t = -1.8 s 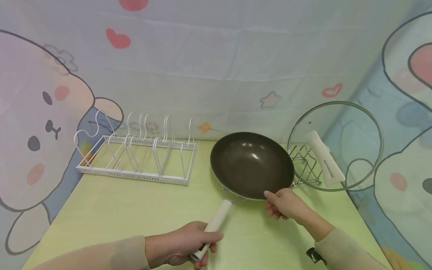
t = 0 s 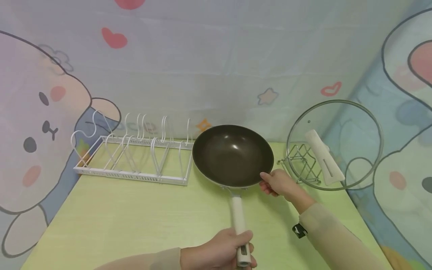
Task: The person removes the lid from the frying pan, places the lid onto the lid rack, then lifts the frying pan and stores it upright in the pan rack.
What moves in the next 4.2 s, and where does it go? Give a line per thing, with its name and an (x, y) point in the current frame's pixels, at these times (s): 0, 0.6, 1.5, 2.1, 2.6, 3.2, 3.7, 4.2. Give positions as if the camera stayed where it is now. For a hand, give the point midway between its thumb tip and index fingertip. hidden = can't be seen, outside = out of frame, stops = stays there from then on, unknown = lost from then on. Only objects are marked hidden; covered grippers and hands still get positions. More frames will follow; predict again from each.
left hand: (247, 229) (244, 225) (242, 219) stops
right hand: (256, 178) (253, 176) (223, 191) (223, 190) stops

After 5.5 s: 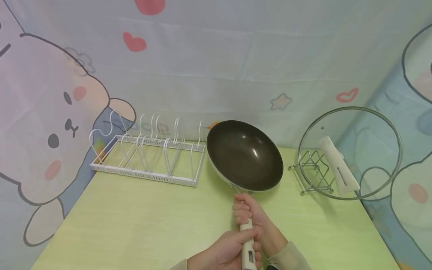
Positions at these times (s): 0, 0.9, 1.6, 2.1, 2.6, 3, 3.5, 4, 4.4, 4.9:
white frying pan with dark interior: (244, 157) (240, 146) (235, 138) (229, 132) (222, 122) (205, 102) (166, 86) (170, 96) (178, 108) (186, 117)
left hand: (257, 226) (249, 233) (245, 230) (241, 228) (237, 225) (217, 224) (189, 219) (185, 208) (186, 204) (189, 212)
right hand: (238, 196) (235, 193) (232, 190) (228, 186) (222, 181) (205, 173) (176, 169) (175, 165) (177, 167) (182, 172)

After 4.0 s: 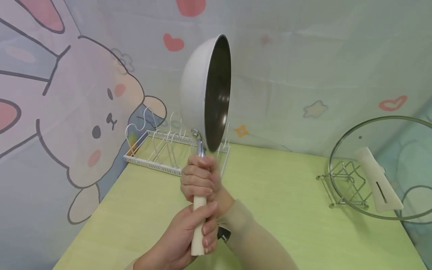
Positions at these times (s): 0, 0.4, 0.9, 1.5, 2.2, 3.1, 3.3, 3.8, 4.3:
white frying pan with dark interior: (205, 96) (210, 108) (217, 117) (218, 128) (217, 136) stops
left hand: (213, 206) (213, 202) (215, 211) (218, 212) (216, 213) (217, 216) (217, 216) (218, 216) (218, 211)
right hand: (205, 163) (206, 165) (210, 171) (211, 176) (206, 178) (203, 190) (203, 190) (205, 189) (206, 180)

